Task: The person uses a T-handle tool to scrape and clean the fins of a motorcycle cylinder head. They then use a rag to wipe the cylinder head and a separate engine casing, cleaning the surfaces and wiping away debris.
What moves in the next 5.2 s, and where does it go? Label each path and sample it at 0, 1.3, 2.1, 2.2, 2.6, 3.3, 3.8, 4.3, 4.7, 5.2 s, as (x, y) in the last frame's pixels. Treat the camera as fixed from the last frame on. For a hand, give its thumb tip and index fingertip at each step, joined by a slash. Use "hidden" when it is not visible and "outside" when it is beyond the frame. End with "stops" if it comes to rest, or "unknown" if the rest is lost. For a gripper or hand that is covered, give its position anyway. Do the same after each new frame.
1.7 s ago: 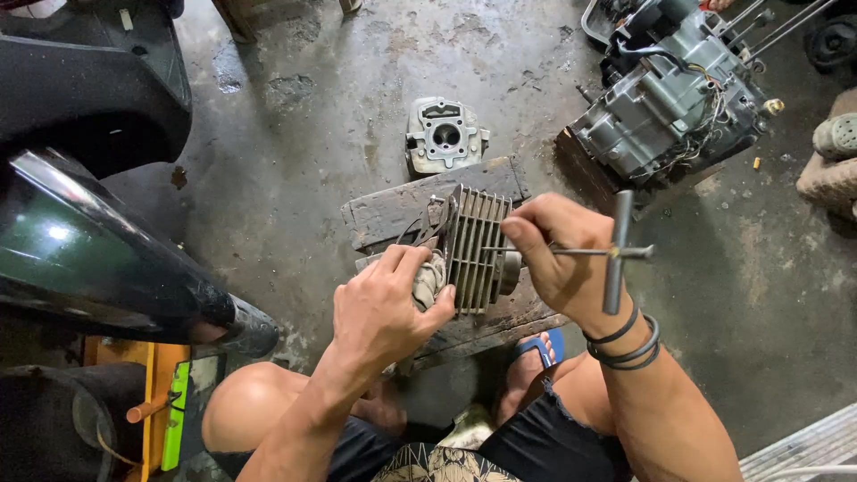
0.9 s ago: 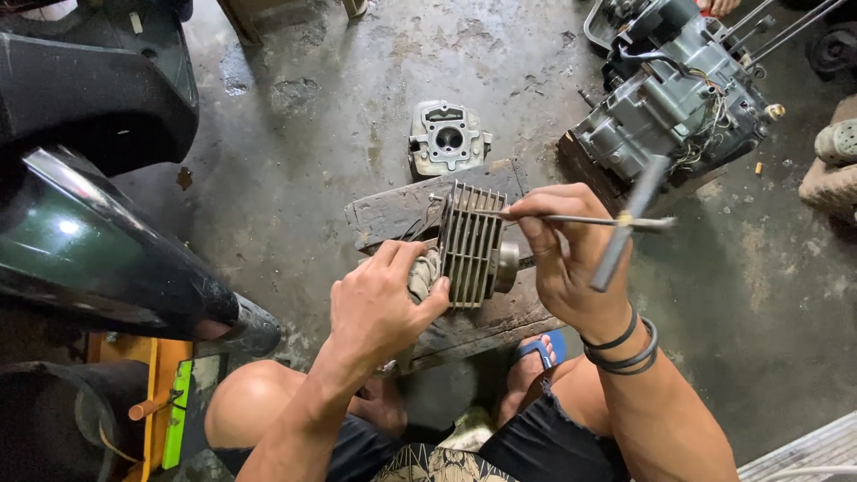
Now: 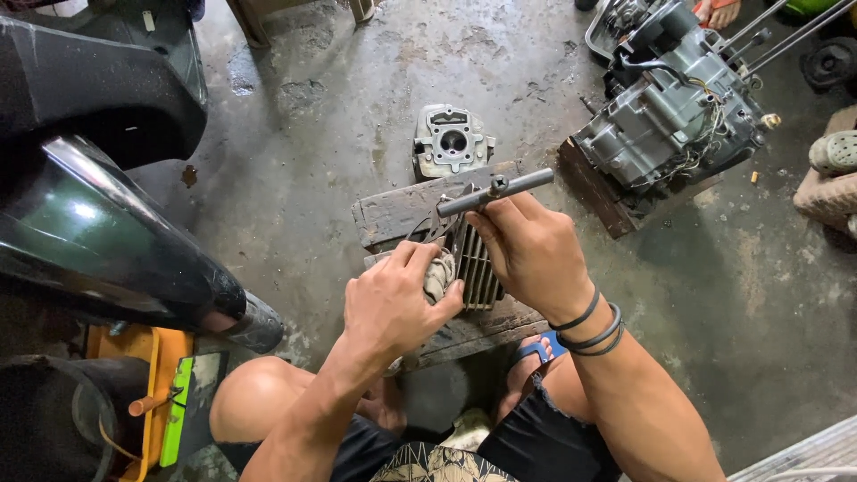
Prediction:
metal T-handle tool: (493, 195) (501, 193) (513, 192) (511, 190) (513, 197) (508, 190) (518, 191) (522, 192) (525, 194) (532, 187)

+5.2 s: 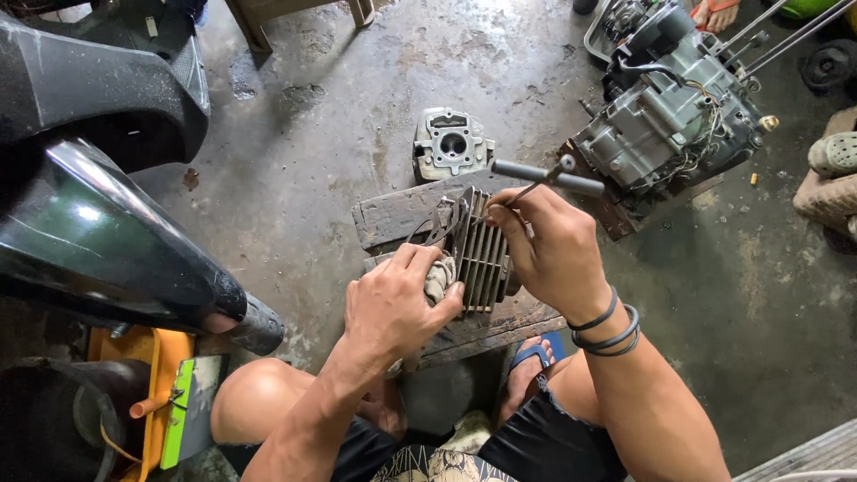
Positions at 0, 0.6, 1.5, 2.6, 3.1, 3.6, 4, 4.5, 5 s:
metal T-handle tool: (532, 187) (533, 187) (529, 178) (531, 207) (536, 218) (524, 223) (527, 208) (508, 214) (588, 203)
left hand: (459, 288)/(439, 260) (458, 290)/(437, 262) (459, 290)/(439, 260) (455, 285)/(437, 254) (457, 282)/(437, 255) (456, 286)/(436, 254) (454, 282)/(434, 253) (450, 276)/(429, 248) (447, 273)/(425, 248)
right hand: (495, 208)/(491, 203) (496, 209)/(493, 203) (491, 216)/(496, 216) (490, 217)/(492, 212) (498, 216)/(496, 216) (493, 217)/(493, 218) (487, 213)/(487, 209) (482, 219)/(477, 214) (532, 215)/(530, 212)

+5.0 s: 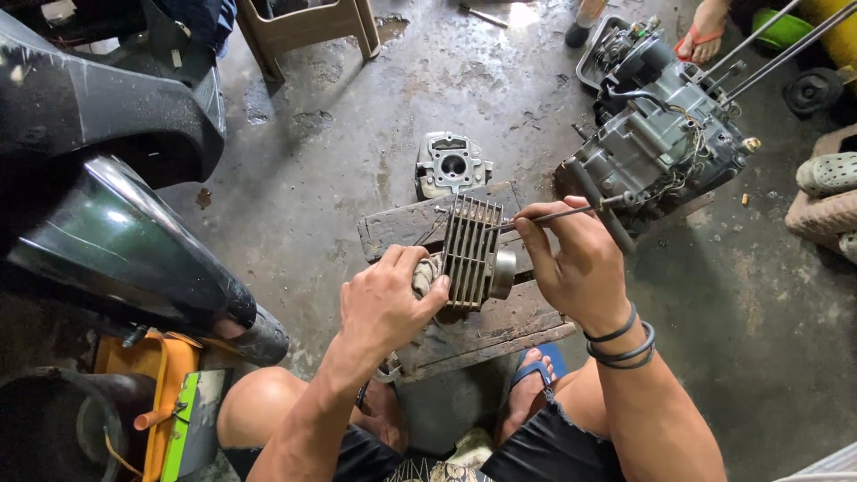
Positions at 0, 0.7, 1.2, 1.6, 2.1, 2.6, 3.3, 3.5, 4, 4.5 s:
metal T-handle tool: (573, 212) (581, 217) (554, 223) (538, 228) (539, 217) (538, 211) (538, 210) (523, 220) (517, 224) (528, 229)
right hand: (522, 224)/(520, 221) (532, 228)/(528, 229) (505, 234)/(500, 233) (500, 230)/(497, 227) (495, 229)/(494, 227) (494, 231)/(491, 231) (493, 228)/(493, 223) (487, 243)/(488, 235) (483, 245)/(487, 238) (491, 231)/(490, 229)

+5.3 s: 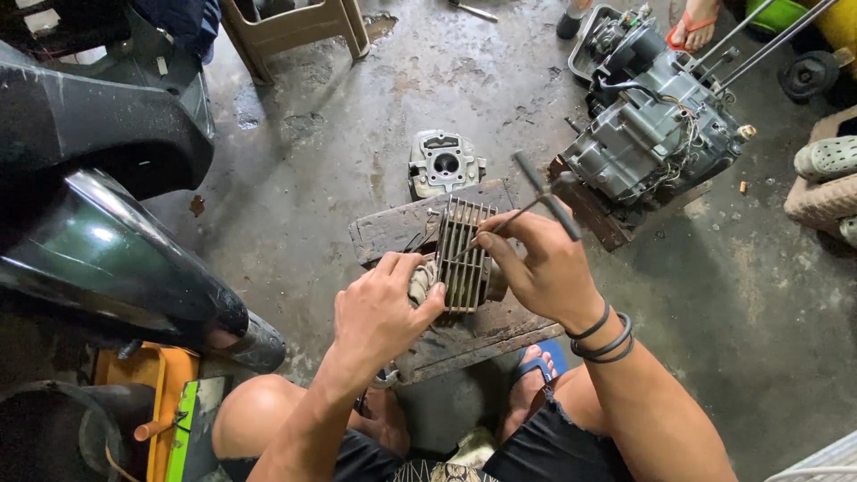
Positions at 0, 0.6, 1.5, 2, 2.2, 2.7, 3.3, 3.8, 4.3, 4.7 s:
metal T-handle tool: (525, 209) (607, 218) (535, 191) (526, 235) (545, 227) (505, 228) (530, 222) (511, 224) (512, 224) (519, 252)
finned motorcycle cylinder: (465, 256) (440, 250) (420, 246) stops
dirty beige rag: (422, 281) (383, 263) (367, 255) (366, 254) (366, 253) (366, 257) (370, 259) stops
left hand: (441, 289)/(422, 265) (401, 271)/(382, 250) (371, 260)/(372, 245) (370, 260)/(372, 245) (371, 257)/(372, 243) (371, 261)/(373, 245) (376, 264)/(377, 249) stops
right hand: (487, 239)/(485, 238) (555, 216)/(554, 214) (547, 220)/(526, 207) (538, 247)/(513, 273) (549, 237)/(520, 260) (512, 238)/(495, 263) (528, 234)/(509, 259) (518, 233)/(499, 261) (518, 235)/(499, 262) (520, 256)/(498, 279)

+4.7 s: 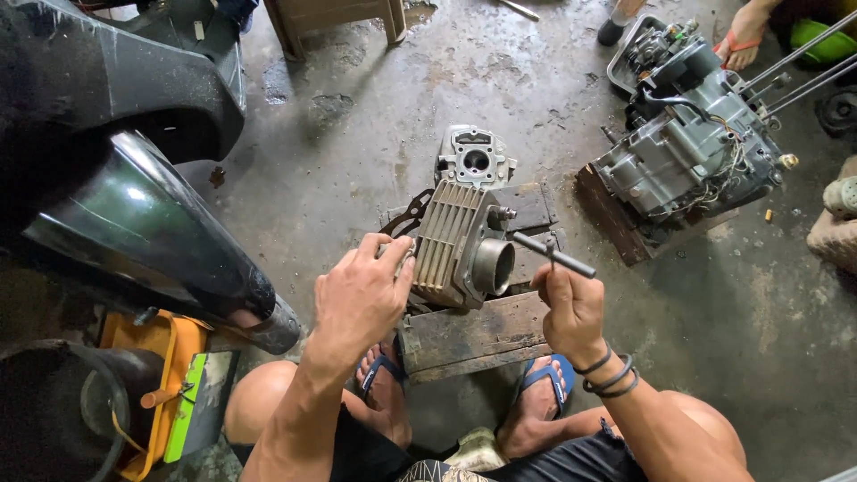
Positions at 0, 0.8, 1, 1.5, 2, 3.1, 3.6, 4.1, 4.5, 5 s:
metal T-handle tool: (553, 262) (536, 261) (536, 260) (541, 239) (494, 243) (607, 205) (555, 215) (521, 242) (515, 246) (570, 265)
right hand: (555, 267)/(527, 287) (548, 270)/(525, 293) (543, 265)/(521, 290) (517, 263)/(532, 246) (497, 244)/(489, 235) (577, 226)/(581, 228) (556, 231)/(548, 228) (535, 252)/(520, 240) (522, 257)/(511, 246) (568, 253)/(538, 246)

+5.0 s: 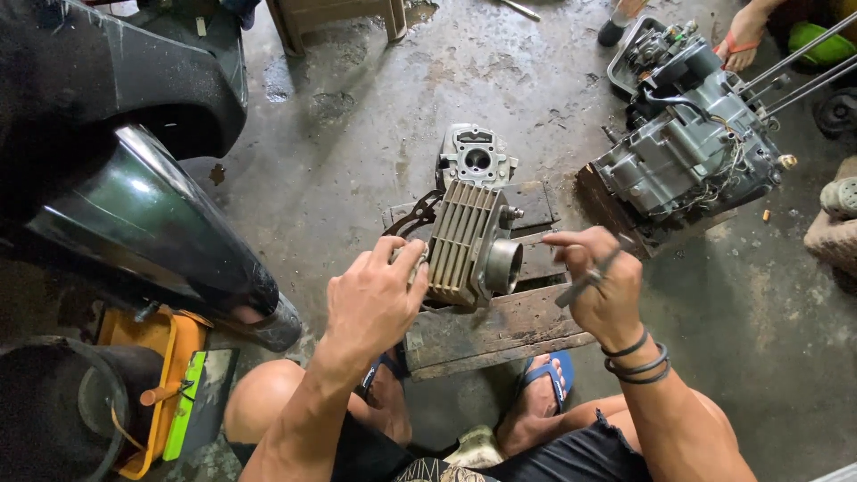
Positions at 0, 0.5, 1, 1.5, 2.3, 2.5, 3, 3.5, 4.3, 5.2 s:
metal T-handle tool: (576, 262) (631, 279) (651, 296) (647, 329) (643, 396) (640, 384) (626, 390) (626, 385) (619, 393) (616, 388)
finned motorcycle cylinder: (469, 246) (495, 253) (517, 271) stops
dirty beige rag: (418, 260) (449, 276) (475, 300) stops
left hand: (427, 265)/(420, 247) (461, 285)/(450, 259) (486, 310)/(475, 273) stops
right hand: (574, 250)/(543, 243) (624, 260)/(587, 209) (640, 281)/(608, 217) (622, 283)/(612, 263) (597, 340)/(581, 357) (587, 324)/(581, 348) (567, 323)/(566, 315) (567, 321)/(567, 320) stops

